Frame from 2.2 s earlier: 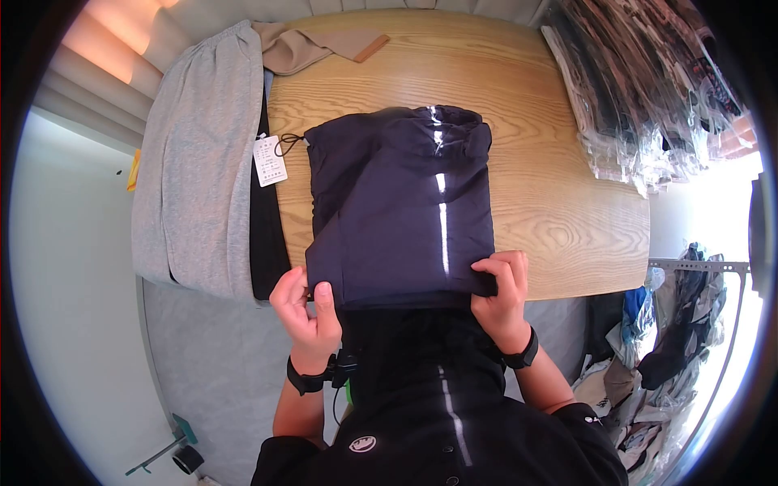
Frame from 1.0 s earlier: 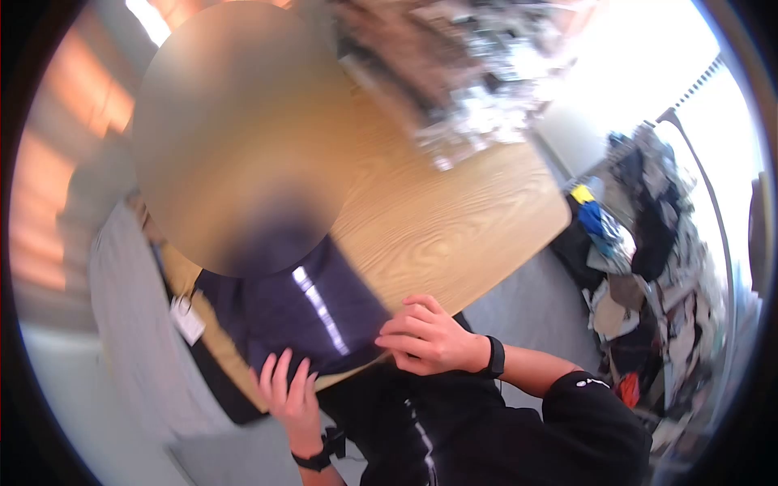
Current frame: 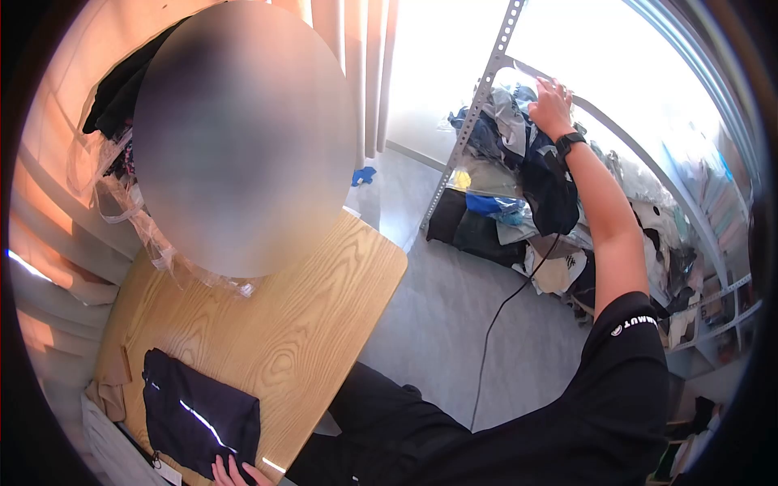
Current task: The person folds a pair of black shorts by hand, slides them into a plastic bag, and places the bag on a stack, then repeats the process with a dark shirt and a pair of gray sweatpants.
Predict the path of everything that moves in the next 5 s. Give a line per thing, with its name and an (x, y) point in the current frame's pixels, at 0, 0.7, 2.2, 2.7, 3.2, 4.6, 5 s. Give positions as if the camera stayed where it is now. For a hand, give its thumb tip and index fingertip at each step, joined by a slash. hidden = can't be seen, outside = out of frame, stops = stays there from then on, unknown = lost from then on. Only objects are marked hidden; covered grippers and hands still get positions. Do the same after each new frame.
dark navy shorts: (201, 413) (200, 412) (187, 418) (210, 440) (216, 470) hidden hidden
clear plastic bag: hidden hidden (214, 390) (182, 351) (182, 351) (173, 378) (169, 374)
left hand: (244, 461)/(234, 455) (243, 461)/(233, 455) (260, 466)/(237, 458) (279, 485)/(263, 467) outside (196, 449)/(192, 442) (208, 451)/(195, 442)
right hand: (538, 106)/(539, 82) (545, 101)/(550, 74) outside (336, 473)/(317, 477) unknown

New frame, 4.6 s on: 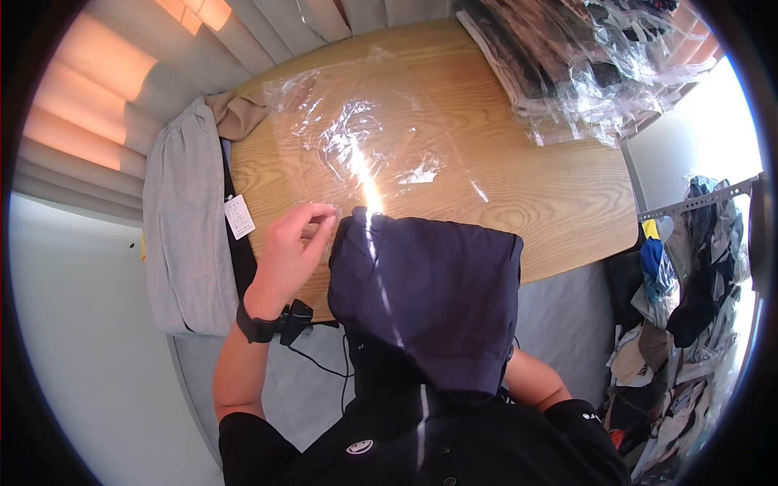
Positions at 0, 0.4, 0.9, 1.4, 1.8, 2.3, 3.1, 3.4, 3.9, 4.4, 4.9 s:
dark navy shorts: hidden hidden hidden (434, 268) (433, 271) (440, 263) (432, 245) (429, 238) hidden hidden hidden
clear plastic bag: (365, 140) (367, 133) (356, 138) (353, 135) (353, 135) (360, 132) (346, 131) (342, 133) (334, 130) (330, 129) (333, 134)
left hand: (334, 220)/(336, 210) (342, 232)/(338, 213) (351, 278)/(327, 288) (353, 278)/(358, 265) (337, 277)/(354, 256) (365, 281)/(364, 247) (354, 278)/(340, 229) (356, 280)/(342, 238) (407, 302)/(410, 279) (416, 270)/(400, 232) (416, 268)/(395, 224)

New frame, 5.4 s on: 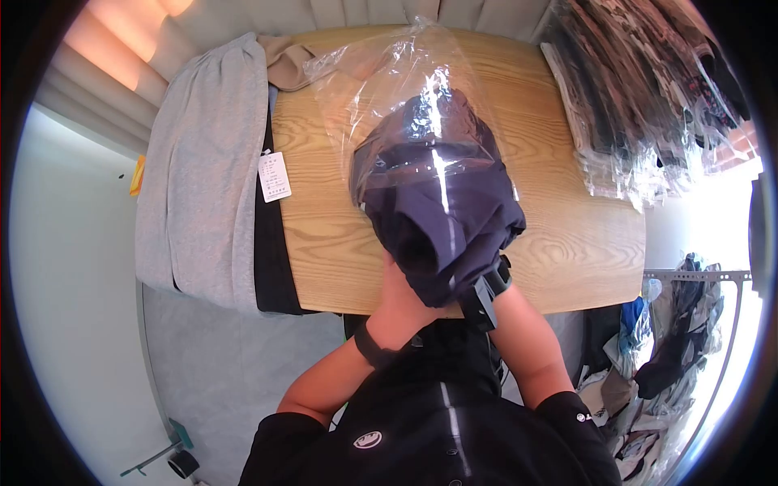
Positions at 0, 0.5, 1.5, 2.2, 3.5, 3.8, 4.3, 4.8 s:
dark navy shorts: hidden hidden (448, 172) (433, 165) (437, 179) (456, 202) (509, 244) hidden
clear plastic bag: (407, 109) (420, 120) (430, 118) (424, 129) (446, 192) (466, 216) (520, 267) hidden
left hand: (471, 285)/(464, 236) (466, 282)/(462, 237) (461, 272)/(457, 239) (464, 281)/(445, 247) (425, 326)/(438, 307) (460, 366)/(480, 354) (401, 342)/(391, 328) (412, 252)/(404, 229)

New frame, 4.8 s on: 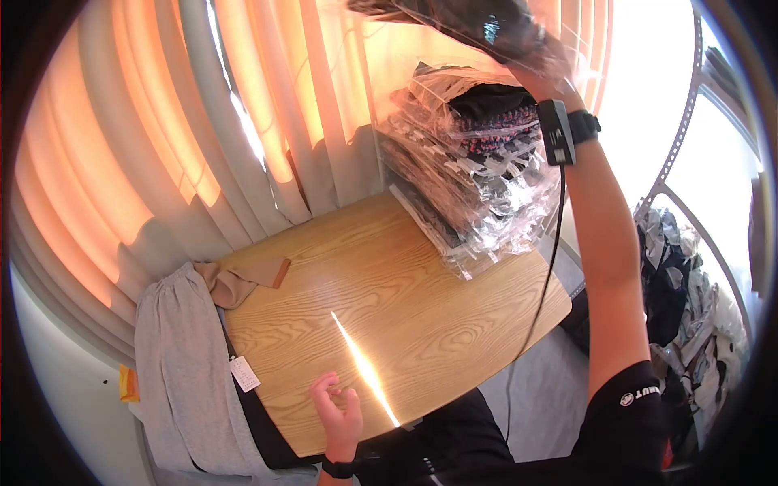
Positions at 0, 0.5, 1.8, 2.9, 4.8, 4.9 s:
dark navy shorts: (462, 17) (462, 78) (426, 92) stops
clear plastic bag: (472, 22) (471, 79) (426, 92) stops
left hand: (354, 391)/(339, 378) (358, 391)/(347, 378) (363, 388)/(357, 378) stops
right hand: (505, 49)/(507, 31) (510, 69)/(499, 71) (436, 361)/(439, 353) (435, 367)/(438, 366) stops

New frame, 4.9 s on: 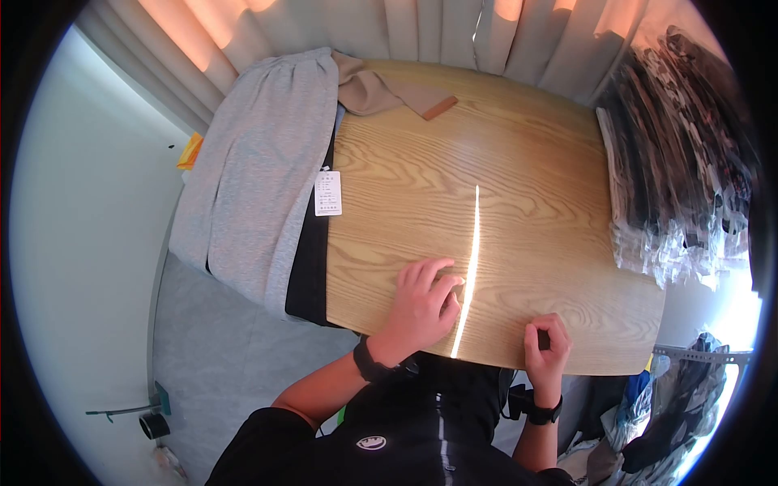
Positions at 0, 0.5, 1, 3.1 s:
left hand: (454, 295)/(459, 282) (455, 296)/(462, 280) (476, 300)/(476, 270) (497, 315)/(489, 259)

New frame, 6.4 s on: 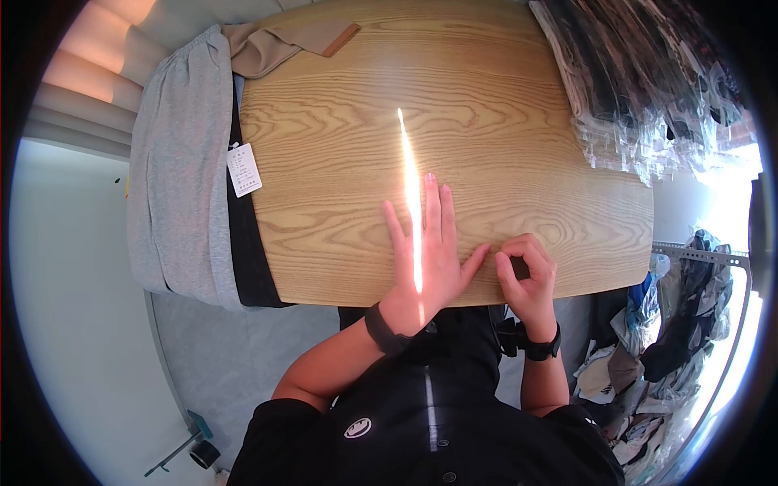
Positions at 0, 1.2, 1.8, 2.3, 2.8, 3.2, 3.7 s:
gray sweatpants: (184, 170) (184, 170) (166, 170) (105, 201) (305, 258) (257, 293) (272, 383)
left hand: (486, 244)/(444, 186) (487, 244)/(446, 186) (218, 205)/(198, 190) (72, 241)/(86, 196) (223, 246)/(202, 232) (182, 304)/(183, 301) (223, 375)/(193, 358)
right hand: (500, 255)/(507, 256) (501, 254)/(508, 255) (505, 261)/(512, 262) (513, 247)/(515, 253) (448, 258)/(459, 206) (286, 263)/(293, 161) (307, 344)/(295, 293)

